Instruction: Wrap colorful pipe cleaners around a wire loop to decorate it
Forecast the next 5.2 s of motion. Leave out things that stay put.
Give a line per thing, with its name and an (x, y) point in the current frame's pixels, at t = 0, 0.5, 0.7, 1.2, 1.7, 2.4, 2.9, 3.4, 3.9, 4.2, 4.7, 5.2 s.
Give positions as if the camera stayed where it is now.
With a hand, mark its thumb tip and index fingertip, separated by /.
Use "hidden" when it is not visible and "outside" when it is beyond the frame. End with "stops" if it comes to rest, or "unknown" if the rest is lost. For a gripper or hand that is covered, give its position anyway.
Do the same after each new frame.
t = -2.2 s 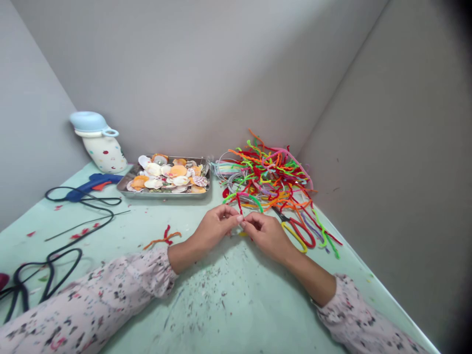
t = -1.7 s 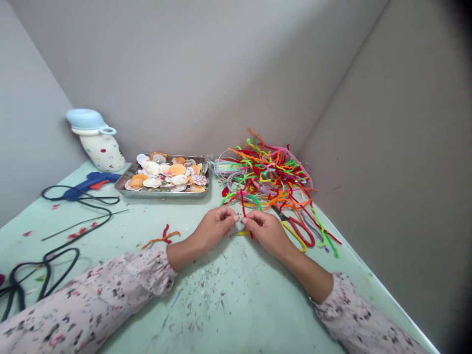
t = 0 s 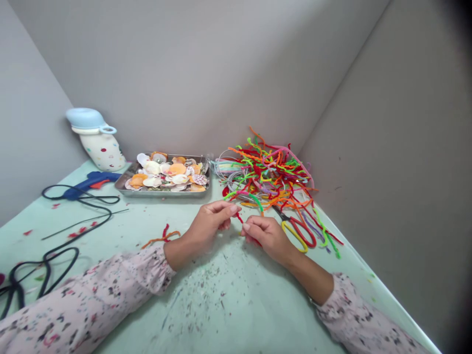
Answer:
red pipe cleaner: (244, 226) (244, 222) (251, 230) (251, 234) (268, 220) (250, 217) (244, 231) (245, 237) (246, 244) (251, 241) (243, 224) (237, 231)
wire loop wrapped in multicolored pipe cleaners: (245, 207) (245, 207) (245, 207) (245, 207) (245, 207) (235, 187) (255, 206) (253, 205) (261, 214) (263, 217) (251, 210) (250, 224)
left hand: (237, 207)/(238, 214) (236, 205)/(236, 212) (236, 205)/(236, 211) (237, 207)/(234, 214) (240, 220)/(236, 220) (229, 202)/(228, 206) (240, 209)/(237, 207) (241, 211)/(240, 216) (245, 222)/(244, 222) (245, 221)/(243, 220) (233, 203)/(231, 202) (241, 219)/(242, 215)
right hand: (244, 225)/(244, 237) (245, 224)/(246, 237) (248, 221)/(245, 234) (246, 225)/(246, 239) (268, 205)/(260, 211) (250, 222)/(249, 235) (244, 227)/(243, 240) (243, 229)/(241, 239) (253, 220)/(249, 215) (253, 220)/(250, 215) (253, 227)/(248, 225) (251, 226)/(246, 217)

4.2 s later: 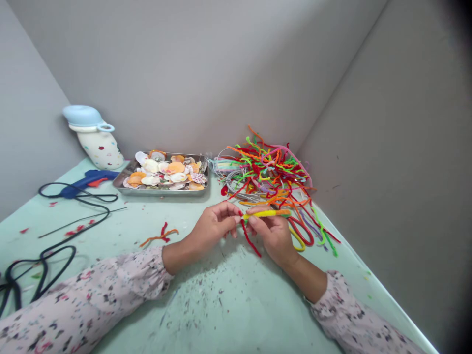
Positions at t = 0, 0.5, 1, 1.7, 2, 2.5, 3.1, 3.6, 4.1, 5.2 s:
red pipe cleaner: (249, 239) (241, 222) (236, 229) (234, 238) (231, 237) (234, 236) (236, 236) (234, 243) (230, 240) (228, 253)
wire loop wrapped in multicolored pipe cleaners: (260, 214) (249, 208) (248, 222) (254, 220) (252, 218) (251, 216) (250, 215) (247, 212) (249, 212) (248, 217)
left hand: (243, 219)/(241, 218) (232, 201)/(230, 200) (239, 217)/(240, 213) (248, 219)/(249, 213) (246, 217)/(248, 208) (246, 217)/(247, 208) (249, 218)/(248, 206) (249, 214)/(247, 216) (249, 214)/(247, 217) (243, 217)/(240, 226)
right hand: (251, 218)/(249, 213) (251, 224)/(246, 223) (249, 224)/(244, 215) (254, 223)/(254, 210) (250, 220)/(246, 221) (251, 217)/(246, 212) (252, 214)/(243, 209) (252, 215)/(243, 209) (253, 215)/(246, 209) (250, 220)/(243, 215)

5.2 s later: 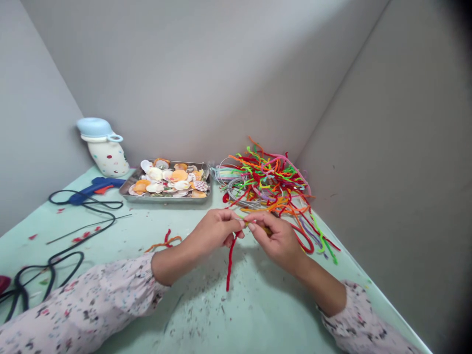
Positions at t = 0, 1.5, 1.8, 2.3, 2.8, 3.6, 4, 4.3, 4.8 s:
red pipe cleaner: (230, 260) (255, 262) (269, 248) (268, 246) (262, 220) (251, 203) stops

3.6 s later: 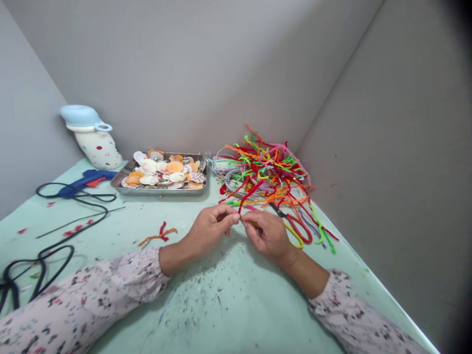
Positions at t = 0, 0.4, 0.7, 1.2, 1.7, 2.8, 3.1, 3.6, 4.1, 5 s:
left hand: (241, 216)/(239, 224) (239, 215)/(237, 224) (239, 214)/(236, 224) (238, 214)/(236, 225) (238, 214)/(236, 225) (237, 211)/(234, 226) (237, 212)/(234, 227) (235, 214)/(231, 227) (235, 215)/(231, 228) (232, 219)/(228, 230)
right hand: (247, 225)/(242, 220) (247, 226)/(240, 222) (246, 226)/(241, 222) (246, 226)/(241, 221) (246, 227)/(239, 222) (246, 227)/(238, 221) (246, 227)/(237, 222) (244, 229)/(234, 224) (244, 229)/(235, 222) (239, 231)/(235, 223)

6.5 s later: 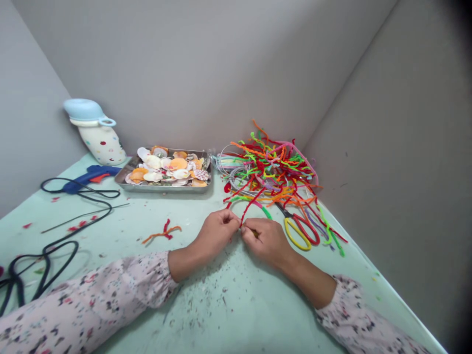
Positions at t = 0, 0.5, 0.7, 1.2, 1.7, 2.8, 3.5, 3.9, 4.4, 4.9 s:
red pipe cleaner: (251, 202) (252, 205) (253, 205) (253, 205) (250, 204) (250, 202) (249, 203) (247, 207) (248, 223) (249, 223)
wire loop wrapped in multicolored pipe cleaners: (250, 212) (251, 214) (252, 213) (251, 213) (252, 214) (257, 205) (259, 203) (260, 202) (262, 200) (262, 198)
left hand: (239, 223)/(239, 228) (237, 227)/(236, 231) (238, 226)/(237, 230) (238, 226)/(236, 230) (240, 222)/(239, 230) (242, 220)/(242, 225) (242, 222)/(250, 221) (243, 222)/(249, 222) (242, 223)/(248, 223) (238, 225)/(244, 227)
right hand: (245, 230)/(252, 240) (247, 231)/(250, 241) (247, 231)/(250, 240) (246, 231)/(250, 239) (245, 230)/(250, 238) (248, 227)/(255, 236) (250, 226)/(256, 234) stops

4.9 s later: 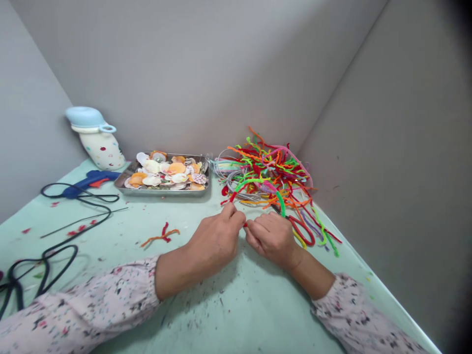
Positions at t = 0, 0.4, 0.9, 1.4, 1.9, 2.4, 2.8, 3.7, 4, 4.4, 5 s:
red pipe cleaner: (245, 225) (247, 225) (246, 227) (244, 230) (247, 229) (232, 258) (233, 261) (239, 256) (243, 253) (244, 224) (253, 220)
left hand: (234, 227)/(240, 228) (233, 229)/(239, 231) (240, 225)/(238, 232) (241, 226)/(237, 236) (244, 225)/(240, 234) (243, 225)/(240, 238) (243, 228)/(240, 240) (241, 226)/(245, 226) (243, 226)/(245, 227) (241, 226)/(243, 228) (245, 226)/(244, 230)

